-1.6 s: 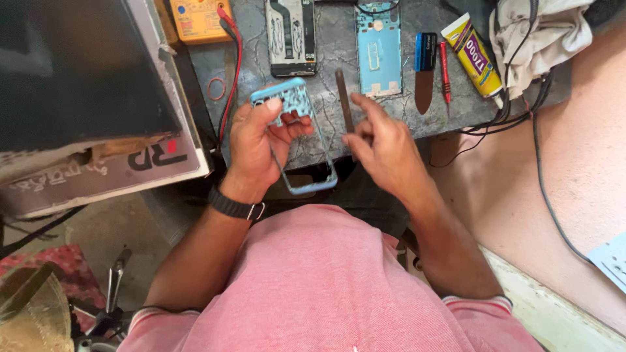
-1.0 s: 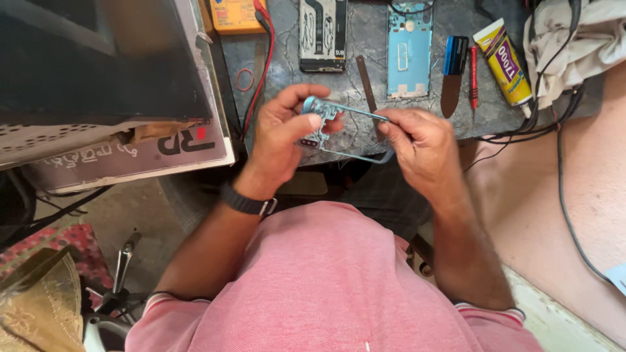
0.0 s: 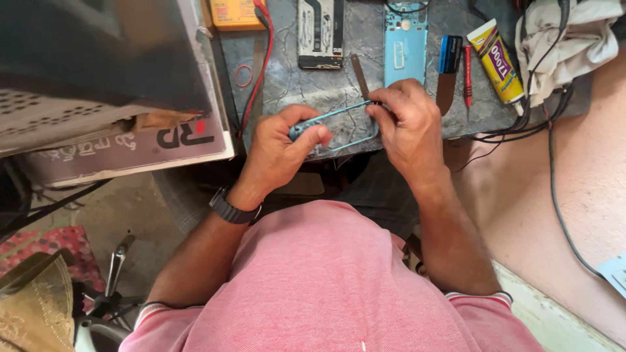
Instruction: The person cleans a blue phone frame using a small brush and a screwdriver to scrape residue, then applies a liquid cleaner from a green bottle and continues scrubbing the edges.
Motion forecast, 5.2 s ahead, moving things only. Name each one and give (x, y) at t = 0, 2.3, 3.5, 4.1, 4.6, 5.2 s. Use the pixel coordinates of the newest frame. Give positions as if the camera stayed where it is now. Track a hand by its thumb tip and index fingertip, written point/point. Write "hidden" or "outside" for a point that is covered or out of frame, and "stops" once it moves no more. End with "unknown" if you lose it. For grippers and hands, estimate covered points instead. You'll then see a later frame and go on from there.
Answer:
blue phone frame: (335, 129) (342, 129) (335, 104) (345, 106) (346, 114) (345, 115)
green-handled screwdriver: hidden hidden (462, 190) (400, 114) (381, 122) (379, 122)
left hand: (323, 129)/(323, 127) (327, 121)/(329, 124) (312, 112)/(321, 108) (329, 117)/(343, 114) (333, 111)/(347, 108) (335, 106)/(349, 103)
right hand: (367, 105)/(373, 92) (379, 123)/(380, 119) (472, 196)/(448, 188) (377, 107)/(383, 96) (360, 108)/(368, 101) (357, 107)/(363, 101)

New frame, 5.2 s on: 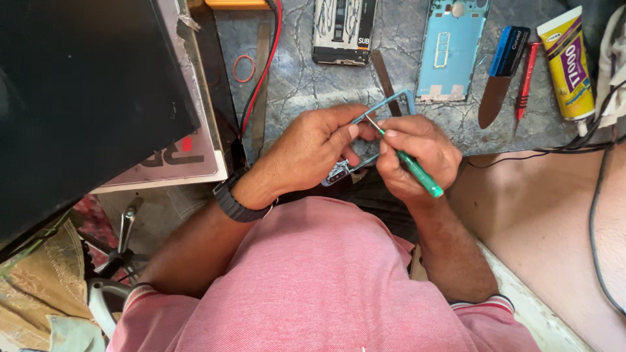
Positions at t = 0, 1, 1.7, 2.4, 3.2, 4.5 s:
green-handled screwdriver: (407, 159) (403, 163) (403, 165) (403, 165) (411, 155) (469, 148)
left hand: (358, 126)/(376, 119) (358, 126)/(374, 129) (360, 125)/(375, 123) (358, 125)/(373, 118) (357, 125)/(370, 116) (363, 169)/(348, 104)
right hand: (383, 133)/(392, 133) (383, 133)/(393, 136) (386, 135)/(393, 136) (384, 136)/(394, 138) (391, 130)/(401, 130) (443, 123)/(462, 113)

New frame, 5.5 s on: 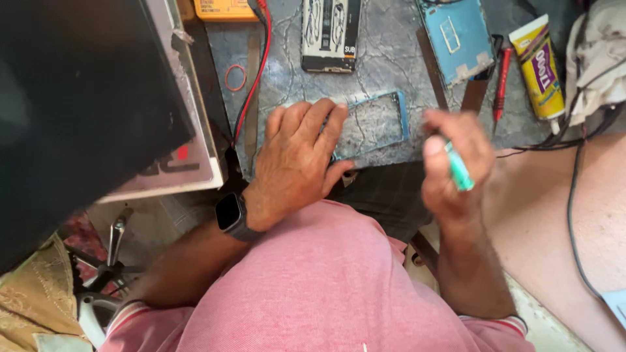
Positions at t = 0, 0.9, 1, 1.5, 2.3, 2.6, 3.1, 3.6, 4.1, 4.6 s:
green-handled screwdriver: (455, 164) (418, 134) (419, 132) (416, 123) (402, 116) (403, 117) (406, 116) (407, 115) (405, 114) (410, 112)
left hand: (347, 167)/(344, 111) (358, 157)/(348, 103) (360, 156)/(351, 100) (357, 115)/(352, 111) (350, 110)/(350, 104) (353, 104)/(347, 107) (353, 100)/(349, 98) stops
right hand: (431, 135)/(436, 113) (397, 112)/(407, 106) (396, 111)/(407, 105) (388, 104)/(400, 99) (373, 100)/(387, 97) stops

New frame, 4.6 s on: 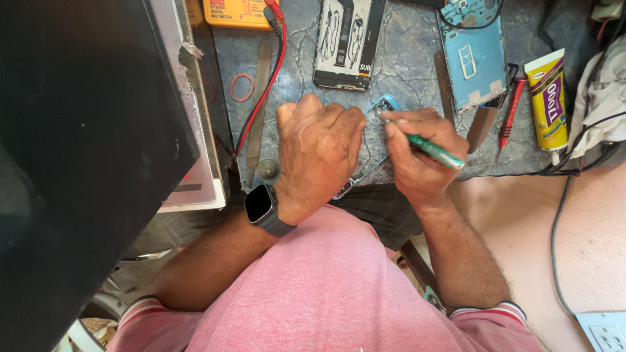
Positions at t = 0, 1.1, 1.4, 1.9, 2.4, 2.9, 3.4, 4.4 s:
blue phone frame: (366, 147) (367, 146) (368, 146) (369, 147) (371, 147) (371, 146) (373, 145) (373, 158)
right hand: (389, 123)/(402, 124) (389, 121)/(402, 124) (390, 119)/(403, 122) (399, 113)/(413, 117) (401, 113)/(414, 117) (402, 114)/(416, 118) (405, 114)/(420, 118) (387, 128)/(398, 133)

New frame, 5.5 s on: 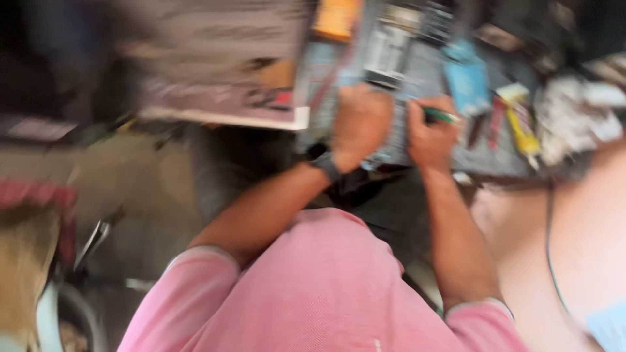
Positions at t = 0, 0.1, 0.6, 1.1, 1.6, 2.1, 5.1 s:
blue phone frame: (389, 137) (383, 132) (380, 130) (380, 131) (380, 132) (381, 126) (433, 137)
green-handled screwdriver: (435, 114) (425, 110) (435, 106) (429, 109) (426, 113) (416, 111) (501, 155)
left hand: (386, 110)/(382, 113) (387, 106)/(382, 110) (388, 104)/(382, 104) (389, 104)/(383, 105) (388, 105)/(382, 105) (382, 105)/(380, 103) (27, 301)/outside
right hand: (408, 105)/(414, 109) (404, 101)/(411, 104) (413, 94)/(420, 97) (408, 97)/(414, 100) (405, 99)/(411, 102) (398, 98)/(406, 99) (504, 133)/(504, 122)

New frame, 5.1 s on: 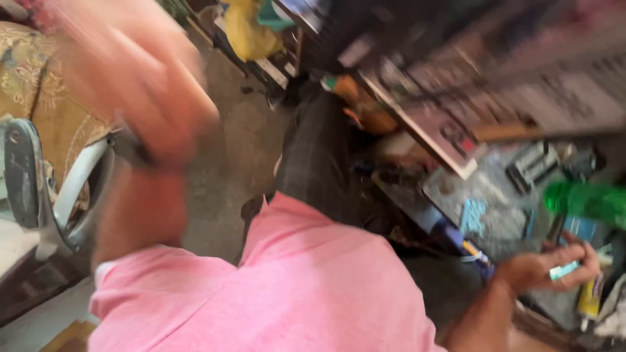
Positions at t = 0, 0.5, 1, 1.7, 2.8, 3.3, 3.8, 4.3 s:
blue phone frame: (499, 220) (499, 220) (499, 220) (499, 220) (522, 193) (545, 191) (600, 214) (600, 214)
green-handled screwdriver: (564, 270) (587, 252) outside (608, 244) hidden hidden hidden hidden
blue toothbrush: hidden hidden (171, 73) outside outside outside outside outside
green plastic bottle: (587, 201) (587, 201) (587, 201) (587, 201) (587, 201) outside outside outside
right hand: (581, 253)/(584, 245) (608, 229)/(615, 225) outside outside outside outside (603, 174)/outside (612, 234)/(624, 245)

